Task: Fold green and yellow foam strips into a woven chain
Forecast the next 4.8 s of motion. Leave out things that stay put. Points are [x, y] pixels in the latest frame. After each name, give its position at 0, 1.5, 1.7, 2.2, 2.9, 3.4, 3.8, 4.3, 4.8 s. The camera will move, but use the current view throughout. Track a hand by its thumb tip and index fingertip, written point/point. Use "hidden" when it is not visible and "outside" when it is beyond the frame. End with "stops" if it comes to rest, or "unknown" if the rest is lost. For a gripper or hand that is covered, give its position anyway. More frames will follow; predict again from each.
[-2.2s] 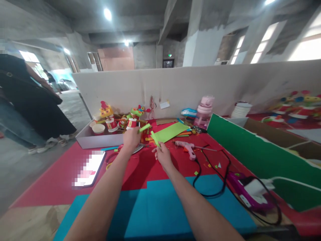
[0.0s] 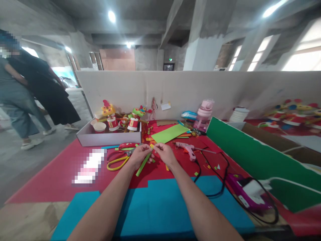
yellow foam strip: [160, 157] [157, 165] stops
pink hot glue gun: [187, 149] [187, 147] [186, 147] [188, 141] [167, 146] stops
right hand: [153, 146]/[153, 149] [189, 151]/[182, 145] [190, 152]/[185, 146] [188, 143]/[188, 145] [167, 152]/[168, 149] [166, 152]/[166, 147] stops

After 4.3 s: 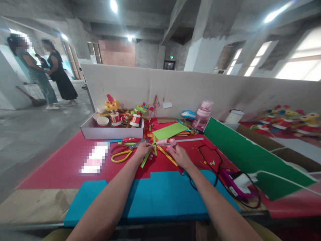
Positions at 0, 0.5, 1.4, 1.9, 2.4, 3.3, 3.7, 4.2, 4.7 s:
green foam strip: [147, 156] [146, 156] [146, 157] [146, 157] [146, 156] [145, 152] [144, 151] [141, 147] [145, 149]
yellow foam strip: [168, 156] [168, 156] [168, 156] [168, 156] [168, 156] [168, 156] [167, 149] [157, 143] [167, 137]
green foam strip: [155, 147] [155, 147] [155, 147] [155, 147] [155, 147] [155, 147] [155, 147] [144, 152] hidden
pink hot glue gun: [168, 143] [168, 143] [168, 143] [168, 143] [172, 142] [186, 143] stops
left hand: [156, 146]/[155, 149] [156, 146]/[155, 149] [156, 147]/[154, 149] [157, 146]/[154, 150] [154, 145]/[155, 148] [152, 141]/[153, 144] [150, 139]/[150, 142] [146, 135]/[147, 137] [150, 137]/[149, 140]
right hand: [167, 148]/[168, 143] [168, 148]/[168, 143] [168, 148]/[169, 145] [168, 148]/[169, 144] [170, 146]/[171, 144] [186, 144]/[189, 148] [167, 150]/[169, 150] [154, 141]/[156, 143] [157, 141]/[159, 138]

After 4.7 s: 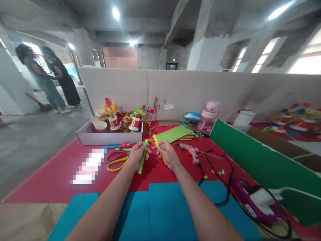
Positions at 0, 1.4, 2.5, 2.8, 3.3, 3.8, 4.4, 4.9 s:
green foam strip: [143, 157] [143, 160] [146, 164] [146, 165] stops
left hand: [149, 143]/[148, 146] [152, 146]/[149, 149] [155, 147]/[152, 150] [156, 148]/[154, 150] stops

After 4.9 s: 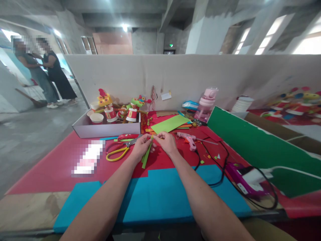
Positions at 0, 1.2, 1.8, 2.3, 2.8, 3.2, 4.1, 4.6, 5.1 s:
green foam strip: [146, 155] [150, 150] [154, 152] [155, 143] [165, 134] [165, 132] [164, 134] [164, 134] [167, 133]
yellow foam strip: [154, 137] [164, 131] [168, 132] [154, 120] [146, 119] [145, 123] [143, 124] [144, 124] [149, 122]
left hand: [155, 138]/[154, 138] [149, 133]/[149, 135] [152, 134]/[153, 135] [144, 132]/[143, 133] [149, 134]/[146, 135] [148, 133]/[147, 135] [149, 135]/[147, 137] [149, 135]/[147, 137] [152, 137]/[151, 139]
right hand: [153, 136]/[157, 139] [150, 135]/[150, 135] [154, 135]/[154, 136] [163, 128]/[162, 130] [151, 134]/[149, 137] [150, 135]/[151, 139] [148, 139]/[150, 140] [148, 139]/[150, 141] [151, 135]/[151, 138]

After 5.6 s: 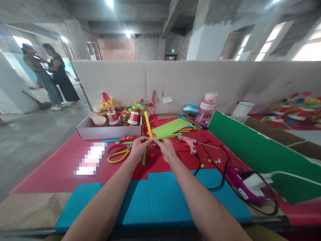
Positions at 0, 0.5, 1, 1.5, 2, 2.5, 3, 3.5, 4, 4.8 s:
green foam strip: [167, 137] [161, 136] [160, 133] [165, 136] [146, 145] [156, 141] [145, 146] [154, 140] [160, 134] [160, 128]
yellow foam strip: [148, 125] [144, 125] [142, 124] [146, 125] [148, 125] [147, 125] [149, 126] [147, 126] [143, 127] [138, 132]
right hand: [152, 138]/[153, 140] [162, 132]/[163, 137] [163, 134]/[164, 135] [152, 140]/[154, 140] stops

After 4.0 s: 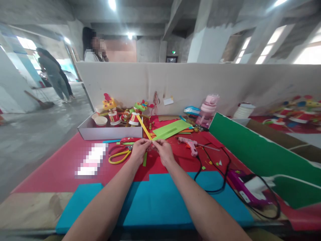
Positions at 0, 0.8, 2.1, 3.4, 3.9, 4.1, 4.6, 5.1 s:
green foam strip: [161, 135] [161, 129] [142, 146] [148, 128] [138, 139] [136, 138] [134, 138] [136, 140]
yellow foam strip: [144, 128] [140, 133] [141, 133] [156, 128] [156, 127] [152, 128] [149, 126] [152, 129]
green foam strip: [145, 158] [145, 158] [145, 158] [145, 158] [156, 153] [160, 151] [147, 157] [147, 157]
right hand: [152, 140]/[155, 142] [153, 141]/[154, 141] [152, 142]/[153, 142] [152, 142]/[154, 142] [152, 142]/[153, 143] [159, 138]/[159, 140] [152, 145]/[153, 146] [151, 142]/[152, 143]

